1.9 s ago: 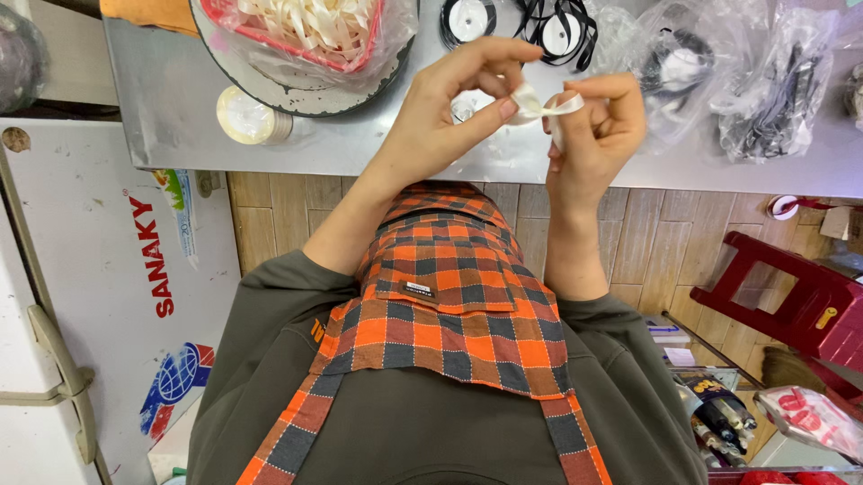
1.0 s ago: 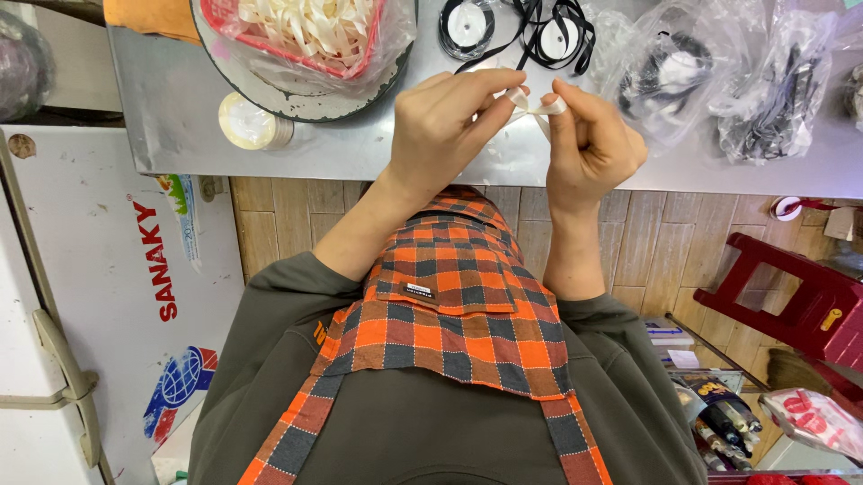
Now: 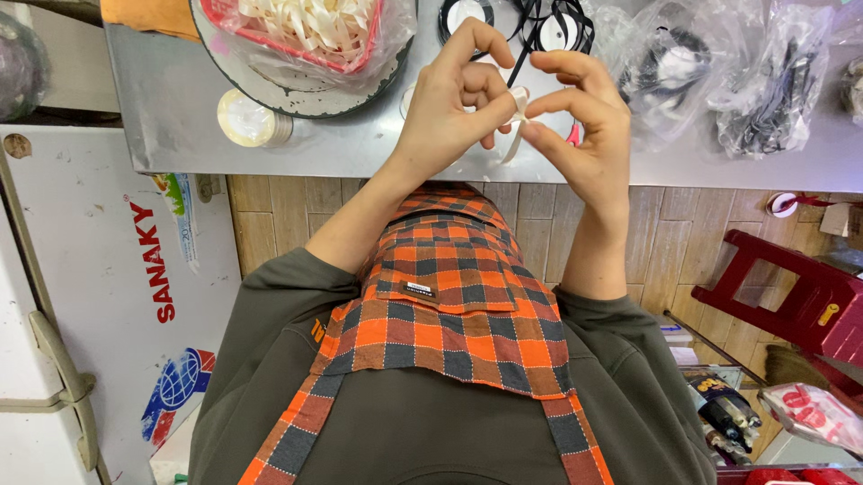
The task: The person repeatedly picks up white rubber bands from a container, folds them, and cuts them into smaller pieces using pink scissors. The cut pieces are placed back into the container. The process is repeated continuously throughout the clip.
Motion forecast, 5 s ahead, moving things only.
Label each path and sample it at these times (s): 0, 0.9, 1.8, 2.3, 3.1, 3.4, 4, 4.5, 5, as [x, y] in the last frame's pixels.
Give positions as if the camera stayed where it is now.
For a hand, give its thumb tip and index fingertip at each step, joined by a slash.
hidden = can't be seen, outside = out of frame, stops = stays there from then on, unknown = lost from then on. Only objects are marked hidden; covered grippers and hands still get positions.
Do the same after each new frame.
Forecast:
pink-handled scissors: [573, 132] [573, 132] [577, 136] [570, 138] [538, 155] [536, 153] [541, 130] [551, 124] hidden
white ribbon bow: [518, 117] [559, 91] [526, 56] [521, 51] [530, 58] [527, 56] [308, 25] hidden hidden
white ribbon bow: hidden hidden hidden hidden hidden hidden hidden [419, 111] [523, 98]
left hand: [514, 97]/[502, 65] [508, 92]/[522, 62] [511, 112]/[521, 96] [508, 107]/[522, 65] [508, 130]/[536, 71] [506, 131]/[533, 67] [324, 51]/outside [436, 94]/[408, 20] [485, 73]/[502, 85]
right hand: [519, 131]/[527, 112] [558, 107]/[568, 103] [561, 157]/[590, 133] [564, 161]/[571, 135] [535, 200]/[525, 152] [528, 192]/[525, 158] [537, 159]/[545, 132] [551, 131]/[562, 110] [526, 96]/[526, 90]

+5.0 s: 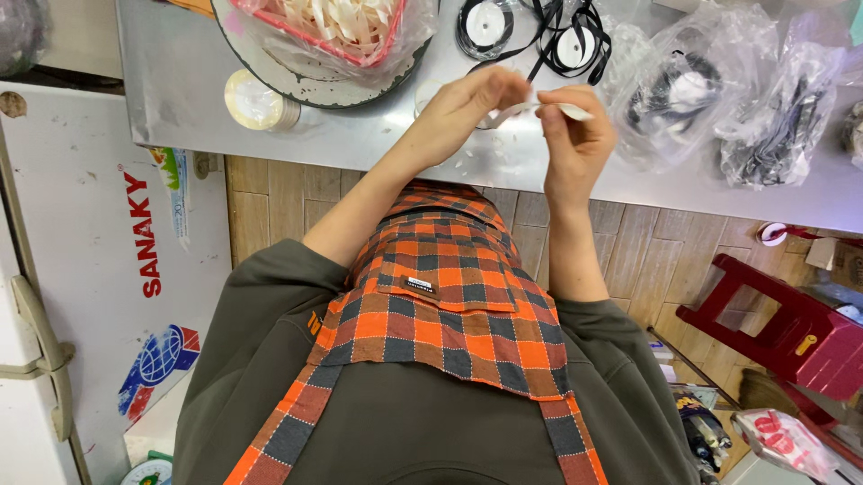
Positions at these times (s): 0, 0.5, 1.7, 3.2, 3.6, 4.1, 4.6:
white ribbon bow: [542, 108] [519, 137] [576, 117] [559, 146] [565, 134] [559, 136] [584, 141]
left hand: [507, 80]/[523, 93] [522, 124]/[505, 139] [551, 119]/[565, 100] [541, 155]/[569, 138] [544, 151]/[565, 128] [552, 120]/[529, 89] [562, 150]/[549, 123]
right hand: [545, 106]/[546, 99] [526, 149]/[526, 141] [589, 130]/[585, 112] [554, 153]/[551, 141] [558, 142]/[555, 131] [561, 149]/[570, 132] [580, 137]/[613, 150]

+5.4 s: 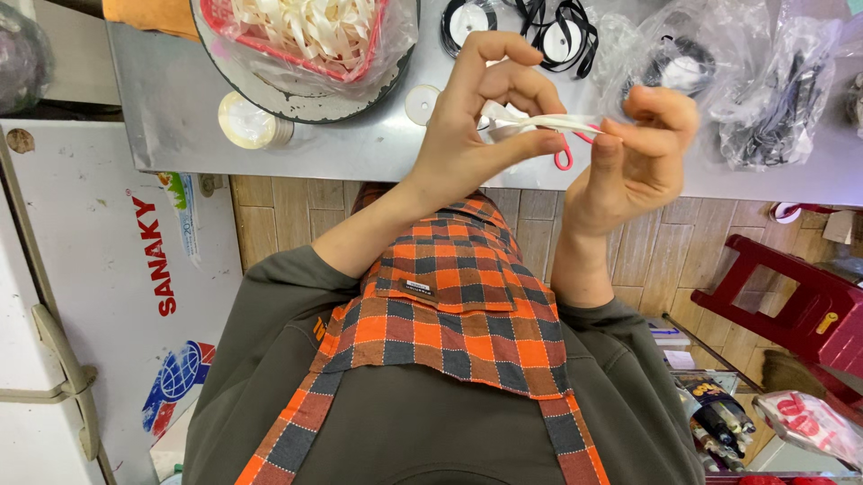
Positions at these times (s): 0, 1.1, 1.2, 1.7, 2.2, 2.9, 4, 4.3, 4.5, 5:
white ribbon bow: [542, 123] [551, 130] [554, 132] [597, 125] [590, 139] [558, 134] [561, 141] [558, 147] [556, 149] [560, 130]
left hand: [556, 136]/[533, 60] [539, 140]/[524, 77] [541, 144]/[526, 82] [542, 159]/[563, 93] [545, 132]/[575, 103] [538, 119]/[554, 107] [541, 126]/[547, 115] [539, 140]/[542, 127] [534, 139]/[540, 126] [542, 146]/[522, 91]
right hand: [601, 137]/[605, 130] [536, 137]/[554, 127] [537, 139]/[557, 130] [602, 134]/[610, 130] [586, 148]/[602, 145] [605, 167]/[645, 125] [569, 130]/[572, 119] [585, 128]/[580, 124] [579, 130]/[569, 124] [597, 129]/[621, 135]

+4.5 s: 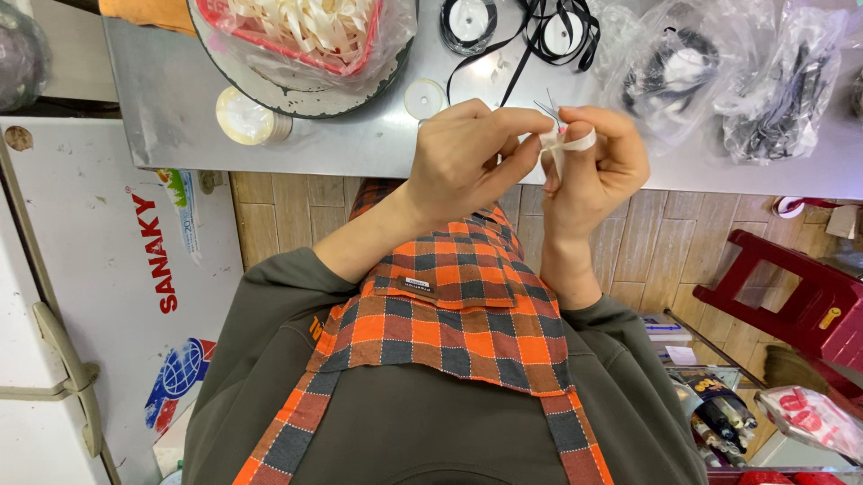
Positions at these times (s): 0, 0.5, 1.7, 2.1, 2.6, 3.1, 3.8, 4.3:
white ribbon bow: [557, 144] [562, 125] [541, 129] [540, 128] [548, 136] [542, 143] [545, 137] [538, 121]
left hand: [535, 134]/[541, 121] [543, 141]/[523, 85] [516, 119]/[540, 97] [521, 117]/[532, 106] [524, 129]/[525, 113] [522, 130]/[531, 123] [521, 122]/[501, 128] [510, 114]/[502, 81]
right hand: [581, 125]/[570, 119] [599, 124]/[623, 130] [549, 110]/[588, 116] [540, 112]/[572, 126] [563, 121]/[603, 136] [552, 121]/[560, 127] [574, 134]/[602, 160] [557, 118]/[583, 111]

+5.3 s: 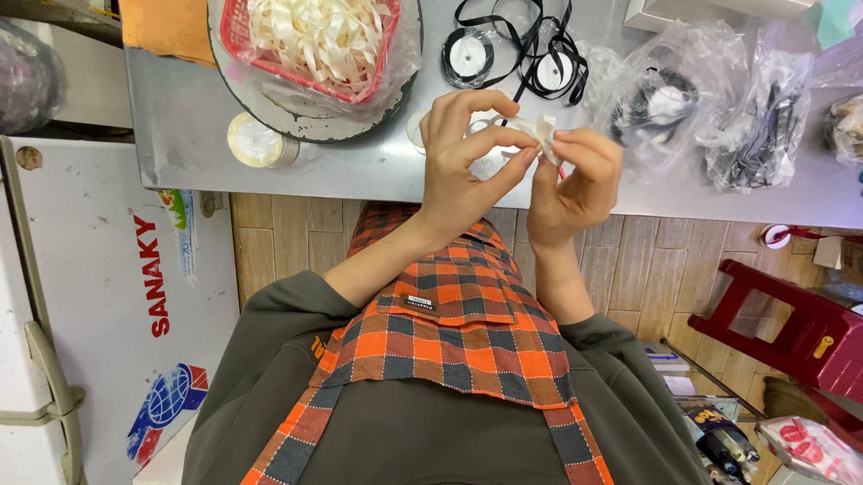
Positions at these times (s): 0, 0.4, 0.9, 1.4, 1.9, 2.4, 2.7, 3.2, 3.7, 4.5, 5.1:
pink-handled scissors: [564, 164] [564, 164] [564, 164] [564, 164] [564, 164] [564, 164] [643, 140] [610, 169] [510, 140] [472, 76] [587, 112]
white ribbon bow: [542, 136] [552, 136] [572, 154] [593, 162] [603, 162] [625, 157] [582, 133] [562, 82] [449, 22] outside hidden
left hand: [532, 157]/[528, 148] [507, 146]/[496, 151] [548, 145]/[568, 128] [577, 150]/[593, 136] [580, 170]/[589, 133] [586, 179]/[582, 152] [558, 159]/[565, 149] [525, 128]/[551, 93] [430, 74]/[438, 19] [367, 7]/outside [501, 80]/[489, 37]
right hand: [547, 150]/[561, 146] [562, 141]/[582, 138] [583, 148]/[614, 131] [589, 184]/[603, 158] [604, 168]/[628, 166] [638, 168]/[653, 144] [620, 152]/[649, 126] [591, 186]/[613, 168] [508, 176]/[504, 132] [465, 114]/[473, 75] [568, 119]/[591, 110]

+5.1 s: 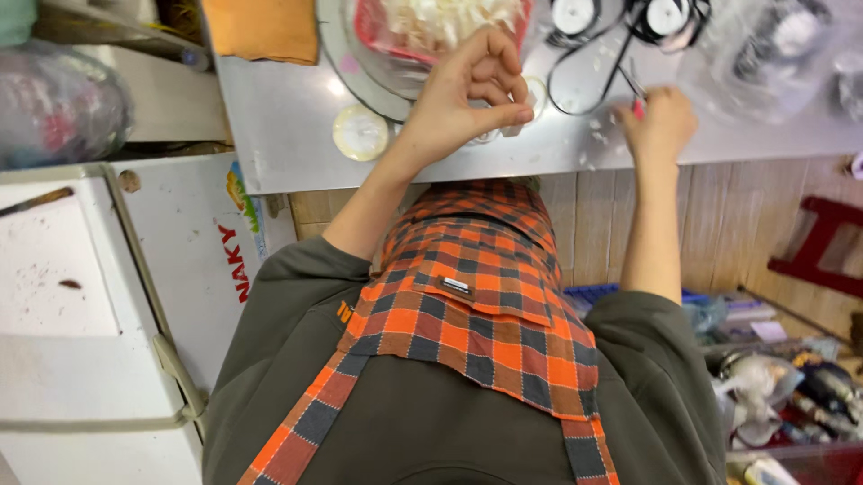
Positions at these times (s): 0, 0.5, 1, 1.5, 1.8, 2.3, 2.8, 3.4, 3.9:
pink-handled scissors: [636, 98] [627, 124] [627, 124] [627, 124] [627, 124] [627, 124] [627, 124] hidden hidden
white ribbon strip: [512, 125] [601, 119] [587, 163] [634, 159] [645, 159] [623, 171] [592, 138] [624, 173] [617, 147]
left hand: [527, 117]/[508, 75] [549, 89]/[553, 120] [585, 155]/[563, 149] [586, 146]/[571, 144] [584, 145]/[569, 146] [574, 145]/[558, 144] [551, 129]/[540, 127] [562, 161]/[546, 161] [590, 156]/[600, 150]
right hand: [615, 107]/[641, 93] [595, 115]/[605, 111] [608, 168]/[585, 175] [677, 178]/[659, 181] [702, 190]/[685, 199] [663, 205]/[648, 202] [610, 174]/[595, 170] [696, 183]/[673, 190] [621, 165]/[627, 151]

